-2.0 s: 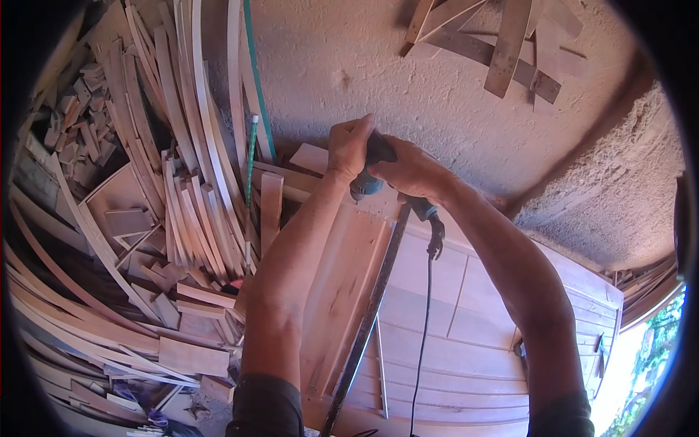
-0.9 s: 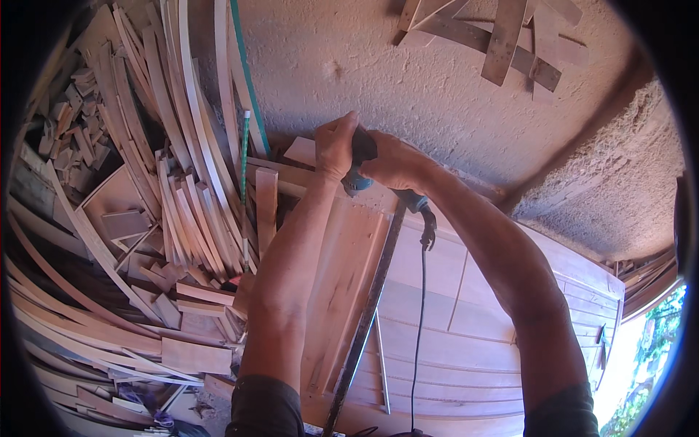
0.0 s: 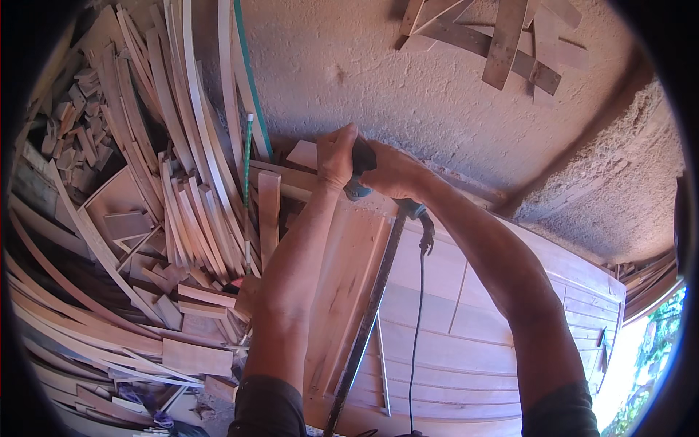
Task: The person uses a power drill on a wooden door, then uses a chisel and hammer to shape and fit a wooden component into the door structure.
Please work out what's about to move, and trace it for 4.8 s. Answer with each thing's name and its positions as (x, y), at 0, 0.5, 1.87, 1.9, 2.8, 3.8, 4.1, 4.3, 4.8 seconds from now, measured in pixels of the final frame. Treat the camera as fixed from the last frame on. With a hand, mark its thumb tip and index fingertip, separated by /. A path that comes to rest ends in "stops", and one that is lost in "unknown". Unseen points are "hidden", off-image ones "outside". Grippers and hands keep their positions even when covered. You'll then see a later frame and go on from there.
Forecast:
teal and black corded power drill: (364, 166) (365, 170) (350, 146) (351, 146) (349, 144) (338, 151) (340, 153) (340, 155) (343, 159)
left hand: (351, 126)/(363, 141) (353, 133)/(362, 149) (340, 104)/(346, 122) (338, 104)/(345, 122) (341, 103)/(348, 121) (323, 114)/(335, 126) (325, 116)/(337, 128) (325, 118)/(337, 130) (328, 126)/(337, 138)
right hand: (367, 180)/(366, 157) (365, 185)/(365, 159) (348, 157)/(348, 139) (347, 157)/(347, 139) (347, 151)/(350, 146) (340, 160)/(343, 145) (342, 163)/(344, 145) (341, 165)/(343, 146) (343, 170)/(345, 153)

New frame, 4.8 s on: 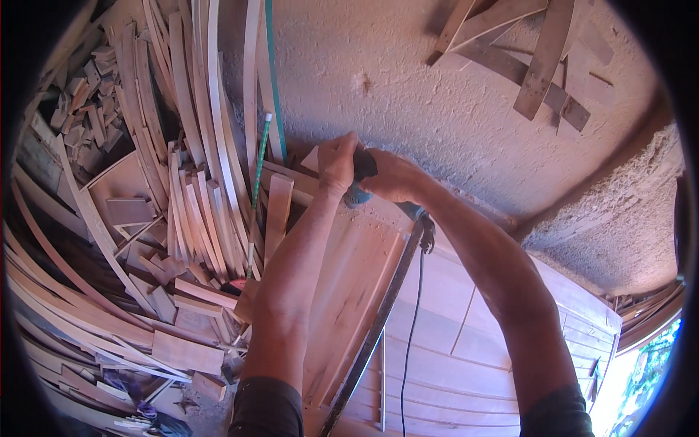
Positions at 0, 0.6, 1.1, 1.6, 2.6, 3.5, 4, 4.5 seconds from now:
teal and black corded power drill: (364, 173) (369, 159) (382, 310) outside outside (299, 429) (295, 417) (300, 412)
left hand: (352, 136)/(359, 149) (357, 115)/(365, 131) (361, 261)/(363, 246) outside outside (305, 424)/(305, 425) (299, 413)/(300, 413) (333, 424)/(332, 423)
right hand: (364, 184)/(367, 166) (368, 169)/(371, 152) (389, 365)/(391, 272) outside (381, 367)/(377, 352) (415, 356)/(415, 342) (414, 357)/(419, 338) (415, 351)/(415, 334)

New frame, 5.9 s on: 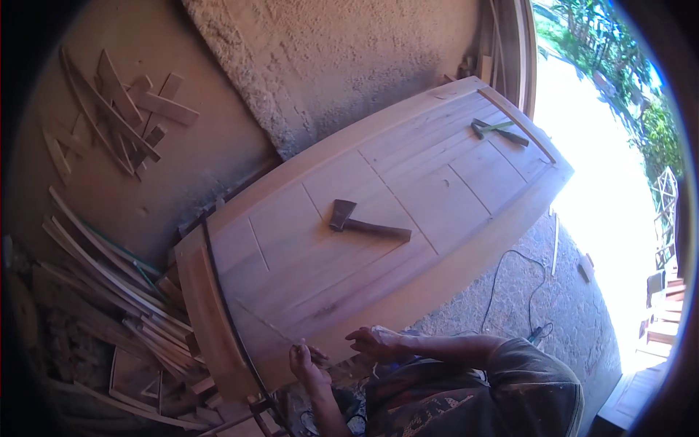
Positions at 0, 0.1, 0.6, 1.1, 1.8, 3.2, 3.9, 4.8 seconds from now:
thin wooden stick: (280, 332) (297, 332) hidden hidden hidden (367, 313) (312, 305) (291, 279)
wide chisel with dark handle: (503, 133) (503, 133) (503, 133) (503, 133) (503, 156) (409, 208) (381, 258) (297, 274)
hammer with green handle: (490, 128) (490, 128) (490, 128) (490, 128) (486, 132) (433, 158) (437, 168) (437, 168)
left hand: (302, 344)/(306, 342) (312, 344)/(316, 344) (336, 329)/(342, 333) (372, 305)/(381, 309) (395, 317)/(402, 316) (389, 298)/(382, 294) (335, 315)/(319, 310) (331, 315)/(312, 306)
right hand: (354, 347)/(348, 338) (373, 343)/(369, 335) (457, 236)/(454, 229) (505, 137)/(500, 125) (485, 145)/(484, 137) (433, 188)/(433, 177) (426, 272)/(406, 256) (359, 293)/(337, 271)

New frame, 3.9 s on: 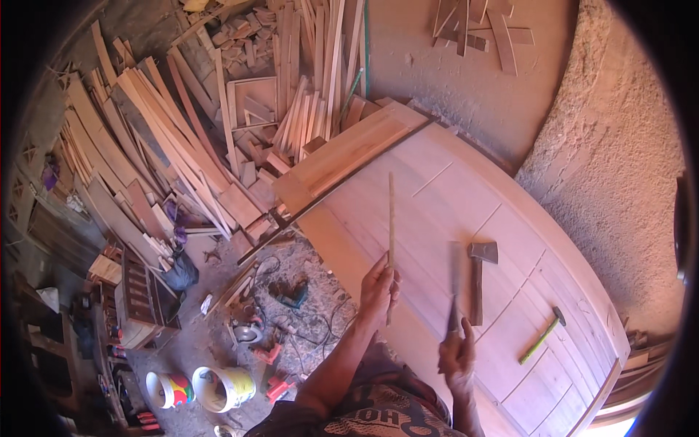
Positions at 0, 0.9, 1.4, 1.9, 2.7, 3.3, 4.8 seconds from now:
thin wooden stick: (391, 247) (410, 214) (404, 204) (405, 184) (387, 193) (447, 263) (416, 267)
wide chisel with dark handle: (454, 300) (424, 222) (454, 245) (416, 273) (406, 262) (501, 174) (450, 183)
left hand: (392, 268)/(393, 253) (394, 264)/(398, 244) (401, 235)/(402, 216) (399, 240)/(401, 214) (386, 228)/(387, 207) (421, 310)/(422, 285) (398, 270)/(419, 260)
right hand: (446, 347)/(460, 325) (421, 285)/(436, 259) (462, 309)/(471, 279) (425, 337)/(434, 307) (424, 322)/(429, 293) (496, 230)/(501, 207) (457, 252)/(458, 240)

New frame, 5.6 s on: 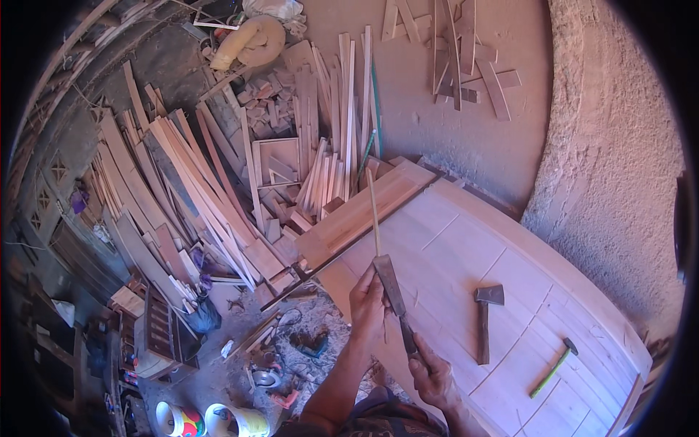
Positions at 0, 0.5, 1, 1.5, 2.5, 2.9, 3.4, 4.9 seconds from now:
thin wooden stick: (378, 249) (363, 241) (362, 256) (372, 240) (406, 270) (368, 285) (377, 256) (362, 283)
wide chisel with dark handle: (399, 309) (390, 294) (408, 297) (395, 299) (430, 269) (495, 219) (395, 312) (409, 302)
left hand: (381, 276)/(383, 259) (374, 289)/(366, 266) (362, 281)/(363, 263) (377, 287)/(376, 268) (401, 314)/(401, 291) (370, 303)/(372, 288) (376, 287)/(380, 270) (355, 291)/(368, 277)
right hand: (414, 364)/(419, 338) (408, 346)/(414, 319) (425, 351)/(432, 323) (417, 341)/(424, 313) (434, 328)/(441, 302) (489, 276)/(500, 248) (410, 368)/(415, 338) (416, 360)/(420, 336)

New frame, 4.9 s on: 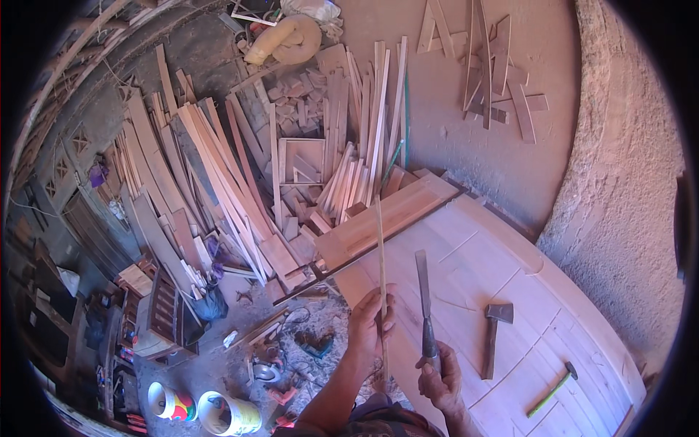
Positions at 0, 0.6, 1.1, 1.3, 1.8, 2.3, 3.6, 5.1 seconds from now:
thin wooden stick: (383, 286) (388, 300) (377, 278) (375, 276) (380, 299) (383, 267) (383, 281) (403, 327)
wide chisel with dark handle: (426, 309) (405, 305) (395, 296) (394, 296) (497, 210) (398, 287) (496, 217) (486, 211)
left hand: (376, 293)/(389, 281) (386, 300)/(390, 284) (373, 266)/(374, 245) (373, 260)/(374, 241) (389, 296)/(389, 275) (384, 256)/(383, 235) (384, 263)/(388, 248) (412, 308)/(417, 286)
right hand: (427, 367)/(433, 343) (413, 363)/(421, 333) (406, 352)/(413, 323) (405, 349)/(410, 321) (475, 263)/(489, 242) (407, 342)/(413, 315) (482, 268)/(494, 244) (473, 262)/(483, 241)

